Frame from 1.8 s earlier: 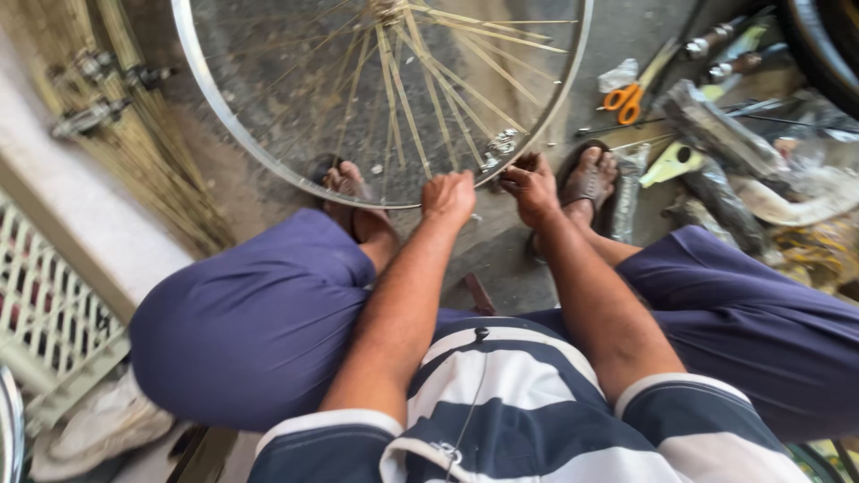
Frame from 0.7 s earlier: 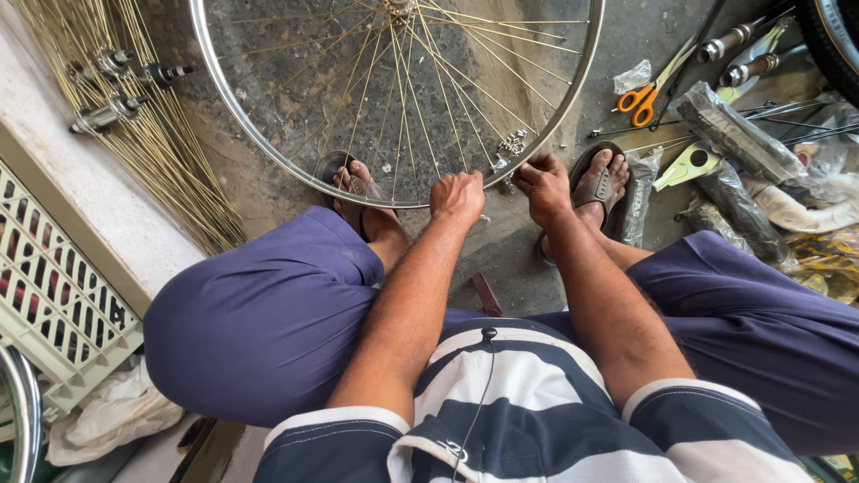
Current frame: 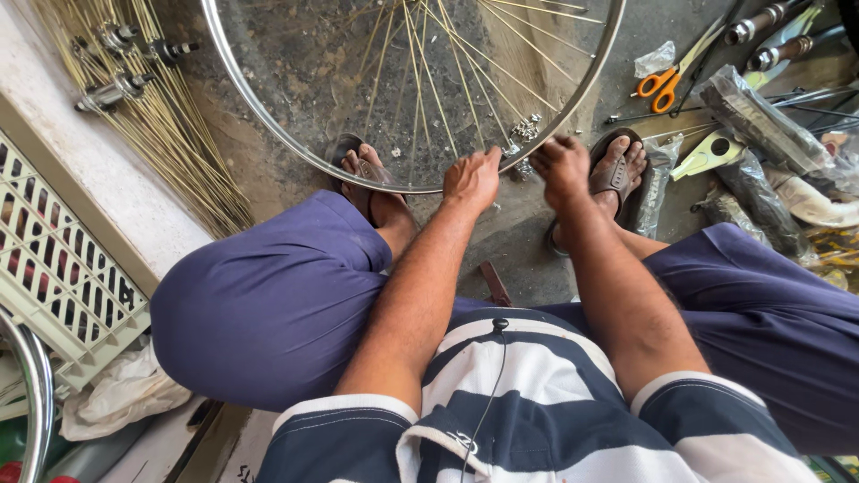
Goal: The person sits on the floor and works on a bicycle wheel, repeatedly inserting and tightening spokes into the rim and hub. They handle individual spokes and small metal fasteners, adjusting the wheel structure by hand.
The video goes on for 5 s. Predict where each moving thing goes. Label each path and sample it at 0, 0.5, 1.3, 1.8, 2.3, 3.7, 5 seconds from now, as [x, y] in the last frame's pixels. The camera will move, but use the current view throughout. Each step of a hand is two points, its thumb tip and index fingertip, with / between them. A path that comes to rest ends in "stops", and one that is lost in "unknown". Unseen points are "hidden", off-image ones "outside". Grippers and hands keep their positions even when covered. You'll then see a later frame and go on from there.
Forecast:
bicycle wheel with silver rim and brass-colored spokes: [413, 16] [411, 12] [414, 6] [414, 5] [412, 5] outside outside
left hand: [485, 165]/[488, 163] [485, 170]/[477, 168] [498, 164]/[496, 163] [494, 170]/[494, 163] [493, 168]/[491, 162] [495, 167]/[494, 161] [503, 153]/[497, 160]
right hand: [548, 140]/[547, 134] [548, 149]/[552, 132] [532, 157]/[536, 150] [535, 152]/[527, 157] [534, 157]/[539, 151] [535, 152]/[529, 153] [539, 135]/[539, 138]

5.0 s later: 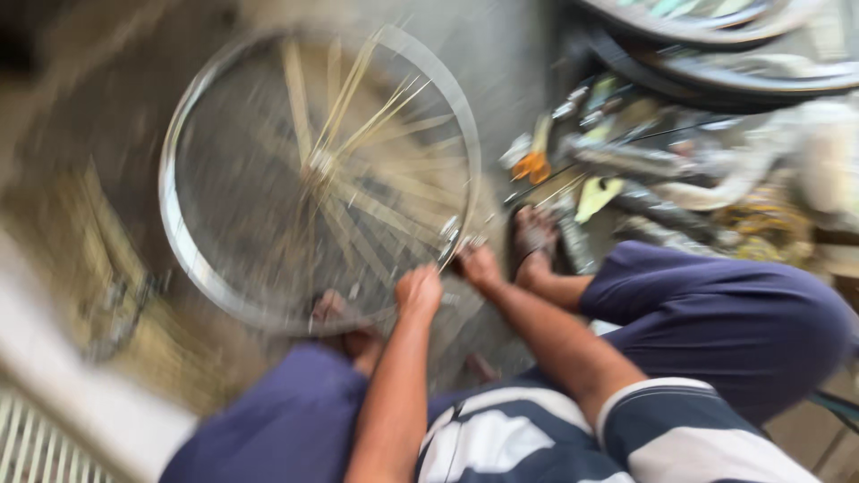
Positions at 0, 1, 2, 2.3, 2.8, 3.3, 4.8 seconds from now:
bicycle wheel with silver rim and brass-colored spokes: [319, 172] [329, 178] [324, 183] [325, 186] [337, 205] [317, 185] [328, 181]
left hand: [431, 271]/[431, 277] [437, 275]/[436, 285] [429, 282]/[429, 283] [427, 286]/[427, 285] [428, 295]/[423, 284] [415, 276]/[412, 269] [438, 276]/[438, 274]
right hand: [455, 245]/[458, 246] [466, 253]/[462, 254] [460, 256]/[459, 253] [460, 260]/[462, 256] [430, 265]/[436, 256] [445, 278]/[452, 268] [459, 258]/[457, 257]

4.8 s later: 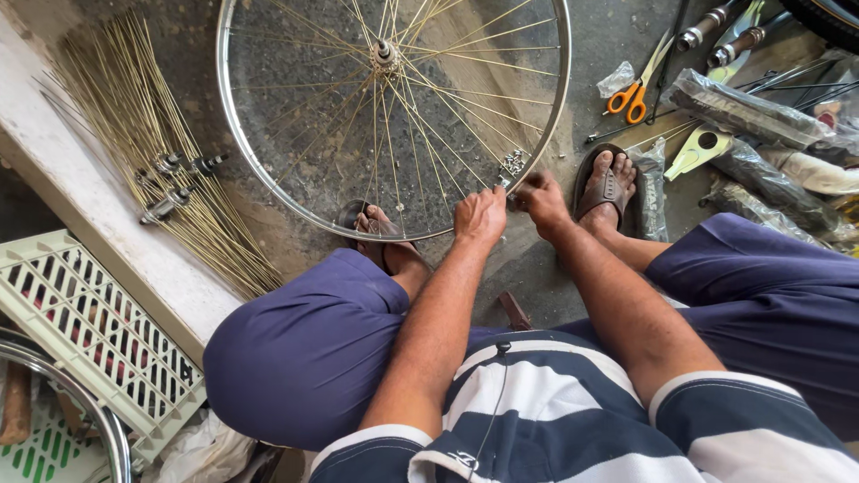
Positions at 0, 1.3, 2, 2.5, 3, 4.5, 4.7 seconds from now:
bicycle wheel with silver rim and brass-colored spokes: [389, 64] [402, 52] [399, 58] [393, 60] [397, 56] [385, 56] [384, 51]
left hand: [493, 197]/[493, 195] [508, 179]/[505, 183] [504, 190]/[501, 194] [504, 187]/[500, 191] [505, 185]/[503, 188] [478, 202]/[478, 208] [480, 193]/[480, 199]
right hand: [521, 181]/[519, 180] [525, 167]/[532, 160] [524, 177]/[525, 175] [522, 176]/[523, 172] [528, 167]/[524, 170] [519, 178]/[515, 175] [523, 167]/[520, 162]

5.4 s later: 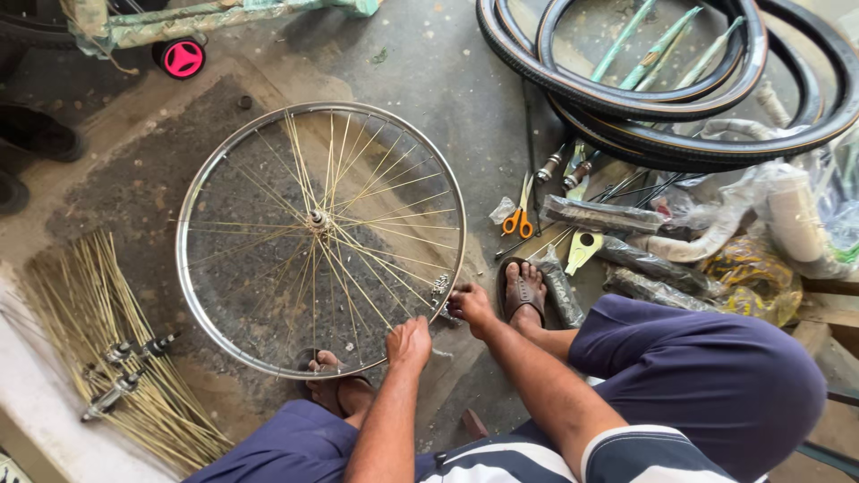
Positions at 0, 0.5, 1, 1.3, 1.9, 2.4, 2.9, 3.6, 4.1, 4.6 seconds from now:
left hand: [418, 325]/[420, 330] [421, 325]/[422, 330] [419, 326]/[421, 331] [419, 326]/[421, 331] [421, 328]/[422, 331] [422, 329]/[424, 334] [435, 330]/[439, 311] [421, 336]/[420, 337] stops
right hand: [452, 292]/[450, 290] [449, 296]/[450, 292] [454, 292]/[452, 299] [455, 288]/[451, 297] [452, 295]/[451, 291] [462, 295]/[462, 289] [443, 319]/[442, 315] [446, 308]/[446, 303] stops

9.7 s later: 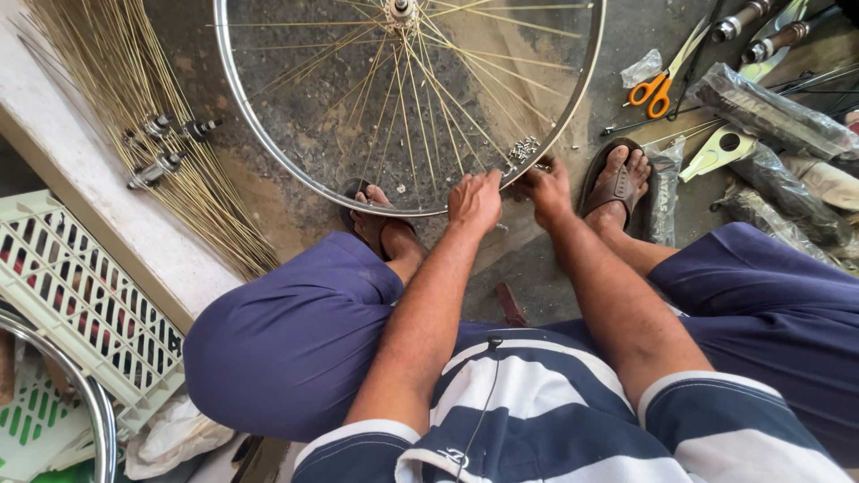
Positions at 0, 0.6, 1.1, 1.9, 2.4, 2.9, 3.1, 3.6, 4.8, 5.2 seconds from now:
left hand: [492, 188]/[493, 183] [477, 188]/[479, 176] [474, 184]/[473, 178] [474, 184]/[473, 177] [530, 150]/[523, 149] [523, 162]/[521, 159] [525, 164]/[525, 147] [521, 163]/[522, 161] [521, 147]/[525, 146] [498, 166]/[491, 171]

